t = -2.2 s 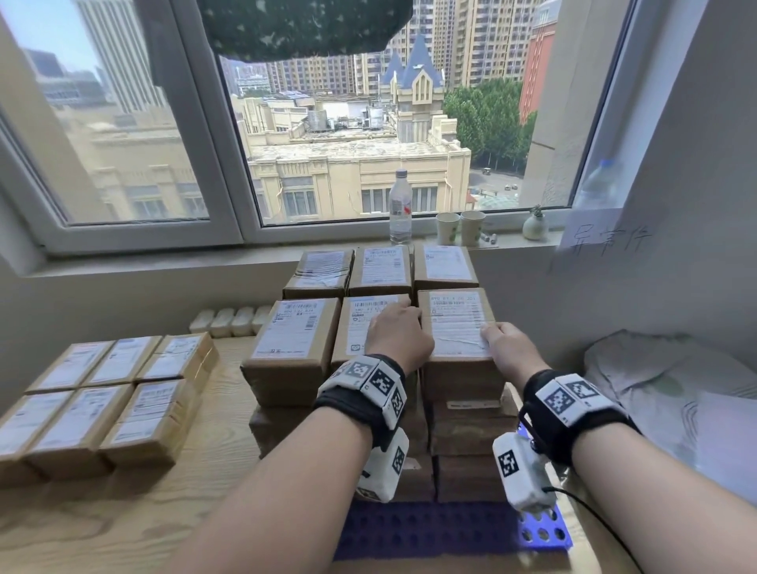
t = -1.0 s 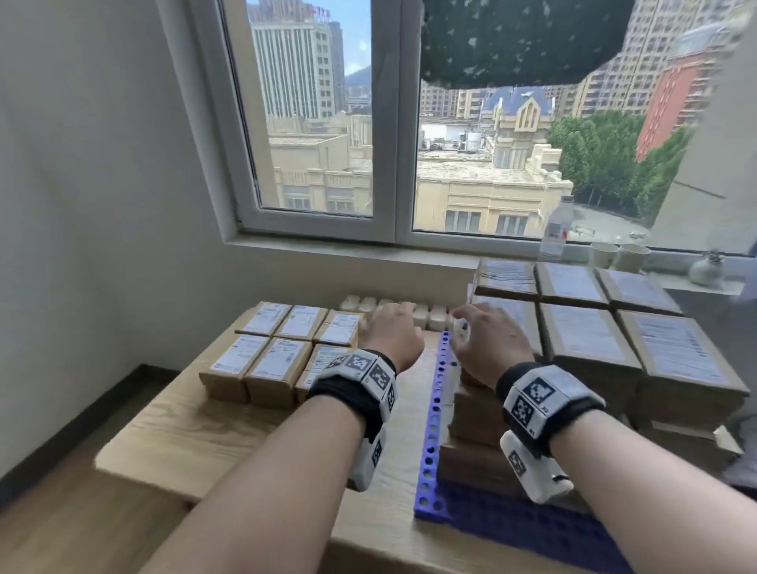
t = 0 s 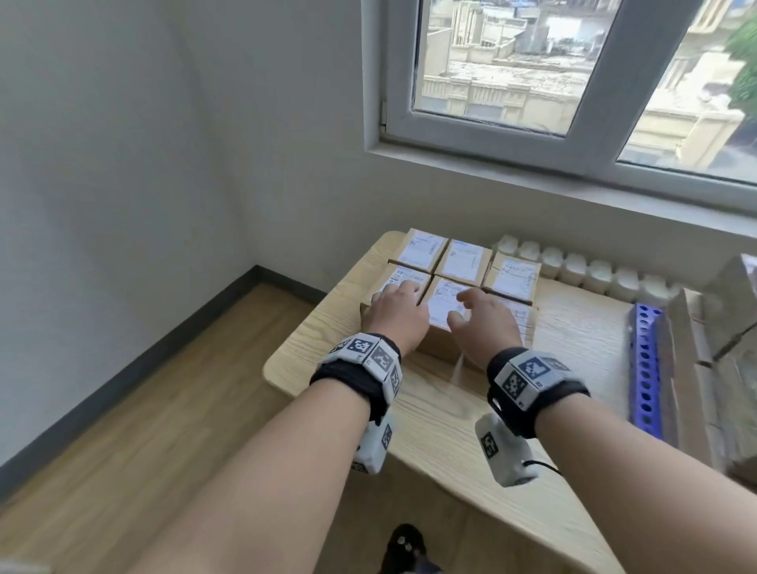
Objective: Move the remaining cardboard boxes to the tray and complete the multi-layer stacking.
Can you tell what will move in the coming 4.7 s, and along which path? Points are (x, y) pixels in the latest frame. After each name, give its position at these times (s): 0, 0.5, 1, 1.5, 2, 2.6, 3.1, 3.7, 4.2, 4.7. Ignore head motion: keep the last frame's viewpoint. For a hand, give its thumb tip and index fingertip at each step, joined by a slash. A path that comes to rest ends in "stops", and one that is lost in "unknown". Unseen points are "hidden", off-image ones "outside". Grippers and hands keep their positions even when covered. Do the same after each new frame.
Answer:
cardboard box with white shipping label: (400, 284) (400, 284) (400, 293) (391, 305) (379, 281) (443, 285) (626, 311) outside outside outside
left hand: (420, 302)/(416, 283) (390, 267)/(386, 257) (390, 286)/(384, 276) (379, 291)/(373, 289) (369, 250)/(359, 259) (431, 225)/(442, 256) (626, 253)/(624, 281) outside outside outside
right hand: (453, 310)/(457, 293) (423, 277)/(428, 269) (412, 289)/(416, 285) (403, 294)/(413, 291) (391, 264)/(404, 261) (464, 255)/(485, 267) (695, 273)/(708, 294) outside outside outside

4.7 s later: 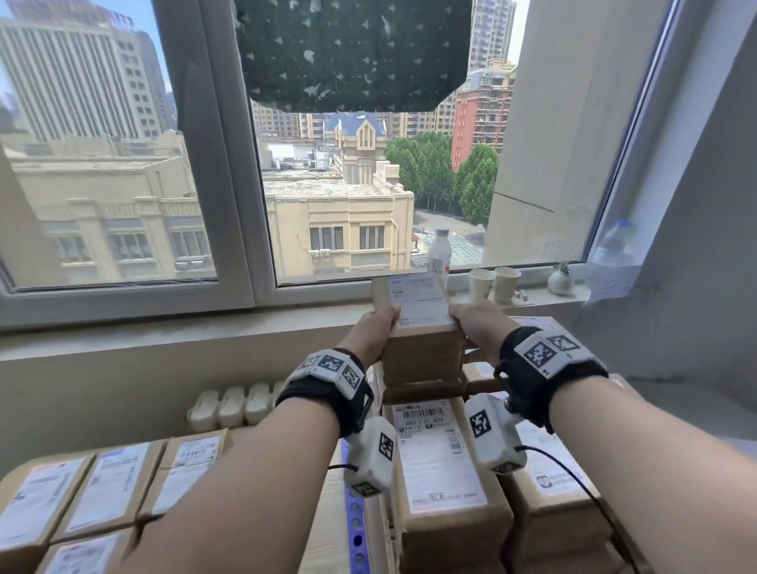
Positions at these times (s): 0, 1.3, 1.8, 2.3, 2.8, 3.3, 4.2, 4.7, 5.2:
cardboard box with white shipping label: (83, 556) (83, 556) (83, 556) (83, 556) (83, 556) outside outside outside outside
left hand: (396, 305)/(399, 319) (347, 351)/(327, 329) (191, 470)/(181, 416) outside/(6, 501) outside/(14, 553) outside outside outside outside/(54, 512)
right hand: (450, 308)/(440, 326) (417, 355)/(418, 321) (241, 471)/(251, 413) (67, 542)/(97, 490) outside/(90, 568) outside outside (41, 573)/outside (72, 539)/(113, 539)

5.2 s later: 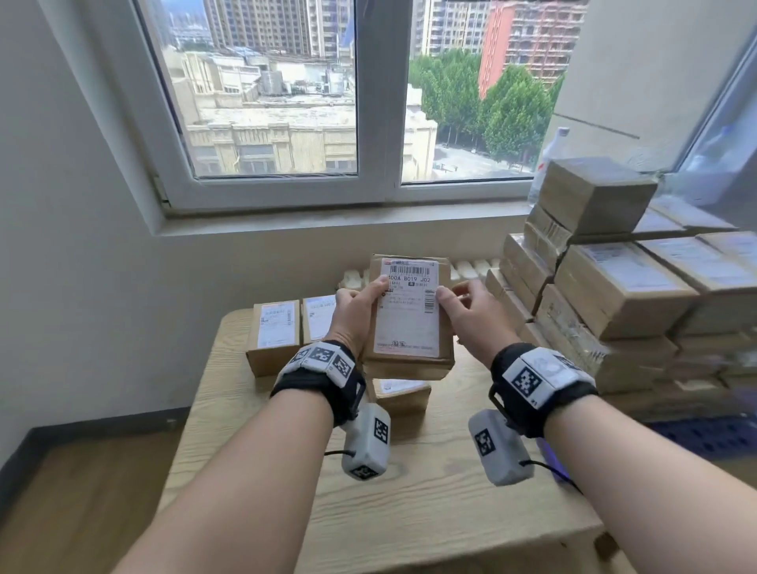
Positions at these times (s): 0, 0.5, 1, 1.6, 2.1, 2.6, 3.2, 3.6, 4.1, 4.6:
cardboard box with white shipping label: (409, 315) (580, 298) outside outside (698, 159) (661, 186) (662, 188) stops
left hand: (391, 273)/(373, 293) (551, 244)/(527, 269) outside/(676, 211) (748, 97)/(707, 123) (667, 129)/(634, 150) (646, 168)/(622, 160) (647, 169)/(621, 161) (660, 159)/(634, 151) (633, 181)/(610, 161) (545, 220)/(517, 201)
right hand: (438, 284)/(446, 293) (644, 268)/(608, 265) outside outside (738, 130)/(703, 155) (678, 169)/(669, 187) (689, 164)/(670, 179) (698, 150)/(688, 143) (681, 172)/(664, 147) (585, 202)/(566, 181)

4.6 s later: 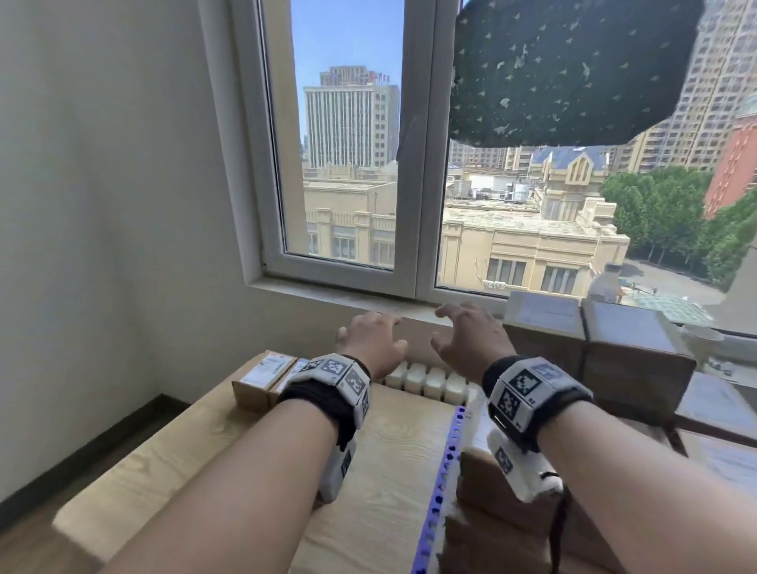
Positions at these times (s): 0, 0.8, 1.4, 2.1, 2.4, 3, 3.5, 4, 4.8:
worn taped cardboard box with white label: (314, 431) (314, 431) (311, 445) (309, 454) (302, 451) (301, 394) (356, 323) (619, 347) outside
left hand: (403, 339)/(398, 317) (263, 391)/(268, 380) (303, 415)/(299, 403) (302, 438)/(298, 433) (292, 429)/(290, 423) (290, 357)/(295, 357) (341, 281)/(349, 281) (582, 282)/(554, 287) (716, 325)/(727, 311)
right hand: (431, 332)/(435, 308) (290, 399)/(306, 388) (328, 428)/(347, 422) (317, 448)/(336, 447) (307, 449)/(333, 444) (313, 393)/(331, 395) (370, 345)/(405, 314) (654, 377)/(686, 333) outside

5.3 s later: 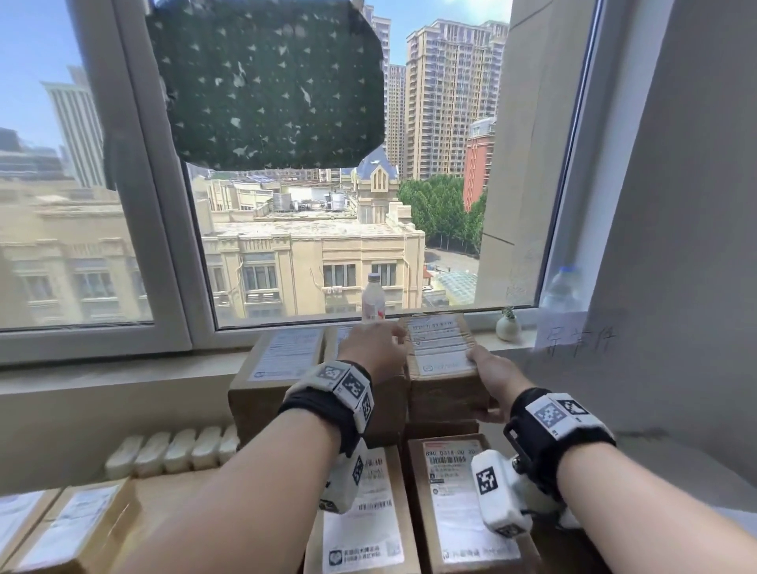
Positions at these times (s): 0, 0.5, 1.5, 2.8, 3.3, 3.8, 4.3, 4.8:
left hand: (404, 342)/(409, 332) (414, 358)/(412, 347) (376, 418)/(366, 391) outside outside outside outside outside
right hand: (469, 347)/(463, 370) (463, 357)/(462, 376) (420, 419)/(419, 401) outside outside outside outside outside

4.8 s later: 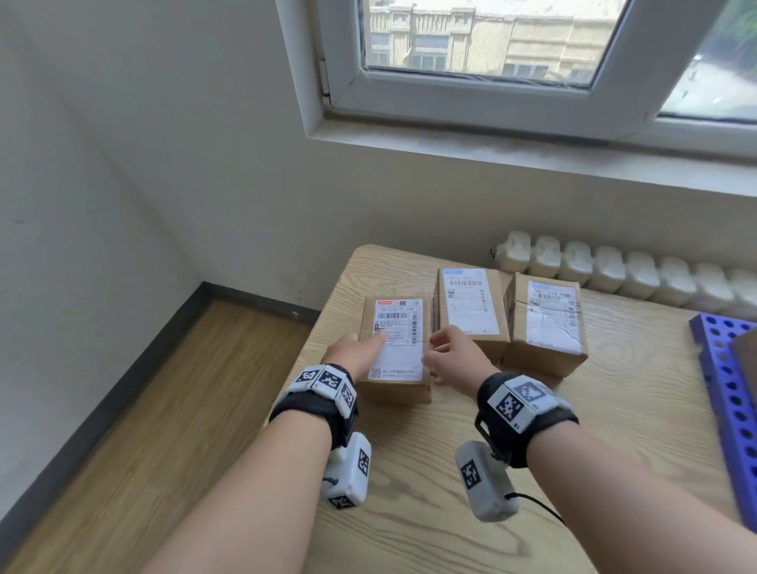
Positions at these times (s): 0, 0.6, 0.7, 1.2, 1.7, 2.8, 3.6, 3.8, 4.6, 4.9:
cardboard box with red-marked white label: (396, 347) (434, 433) (463, 452) (747, 512) outside outside outside outside hidden hidden
left hand: (383, 329)/(366, 344) (408, 394)/(382, 403) (442, 413)/(408, 419) outside/(623, 429) unknown
right hand: (424, 354)/(427, 343) (482, 448)/(495, 458) (521, 476)/(534, 487) outside unknown

